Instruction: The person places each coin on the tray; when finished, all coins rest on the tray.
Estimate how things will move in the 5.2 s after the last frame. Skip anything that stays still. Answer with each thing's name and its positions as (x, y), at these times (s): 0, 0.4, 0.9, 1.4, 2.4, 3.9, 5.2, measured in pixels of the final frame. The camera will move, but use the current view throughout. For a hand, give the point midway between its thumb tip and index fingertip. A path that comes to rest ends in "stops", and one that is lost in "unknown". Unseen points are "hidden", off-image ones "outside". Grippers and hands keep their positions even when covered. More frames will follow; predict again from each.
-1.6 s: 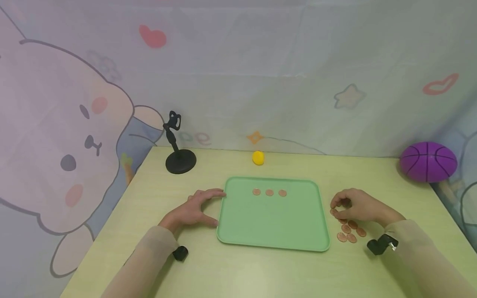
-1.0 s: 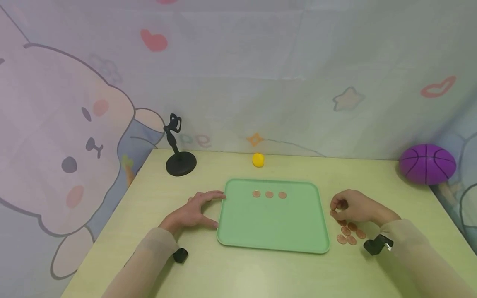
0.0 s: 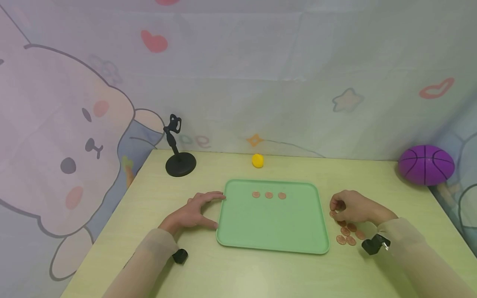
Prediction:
copper coin: (332, 214) (332, 213) (332, 213) (332, 212) (334, 211) (316, 199) (264, 203)
right hand: (324, 211) (324, 211) (323, 211) (323, 209) (323, 208) (308, 197) (259, 200)

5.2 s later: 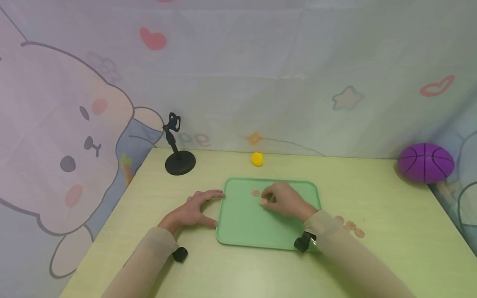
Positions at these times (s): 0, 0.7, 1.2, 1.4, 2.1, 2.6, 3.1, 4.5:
right hand: (259, 199) (253, 200) (253, 200) (252, 200) (266, 196) (300, 199) (324, 205) (329, 215)

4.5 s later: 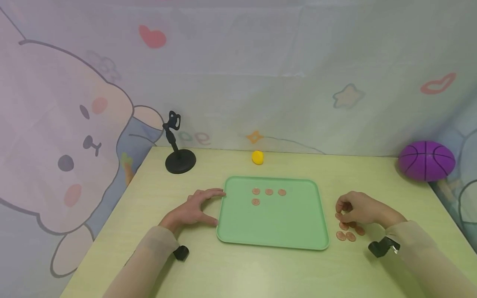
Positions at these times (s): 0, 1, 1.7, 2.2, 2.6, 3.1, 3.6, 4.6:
copper coin: (338, 215) (338, 213) (337, 208) (337, 209) (336, 207) (319, 200) (291, 201) (270, 203)
right hand: (330, 213) (329, 210) (327, 205) (328, 207) (326, 204) (311, 197) (284, 199) (266, 201)

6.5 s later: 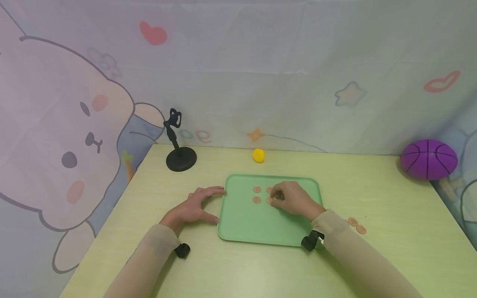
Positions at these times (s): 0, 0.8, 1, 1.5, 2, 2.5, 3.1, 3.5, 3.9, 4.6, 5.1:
copper coin: (344, 223) (344, 223) (344, 223) (344, 223) (344, 223) (342, 220) (341, 218) (341, 217) (341, 217) (340, 216) (339, 212)
right hand: (267, 199) (282, 194) (292, 194) (318, 197) (331, 212) (331, 213) (331, 213) (332, 214) (332, 214) (334, 214) (330, 209)

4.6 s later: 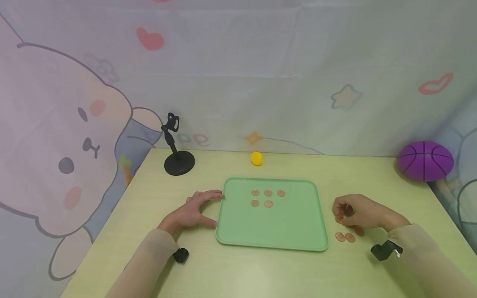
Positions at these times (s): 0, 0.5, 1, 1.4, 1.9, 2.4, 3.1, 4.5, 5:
copper coin: (338, 218) (337, 214) (336, 213) (336, 213) (336, 213) (332, 207) (304, 202) (283, 205) (282, 204)
right hand: (332, 216) (328, 211) (326, 210) (325, 210) (326, 211) (323, 205) (296, 200) (278, 201) (277, 200)

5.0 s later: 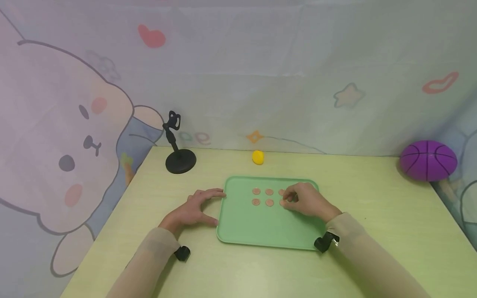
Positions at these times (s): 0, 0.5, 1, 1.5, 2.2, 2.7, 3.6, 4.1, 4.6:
right hand: (279, 199) (279, 200) (280, 198) (303, 196) (335, 213) (340, 220) stops

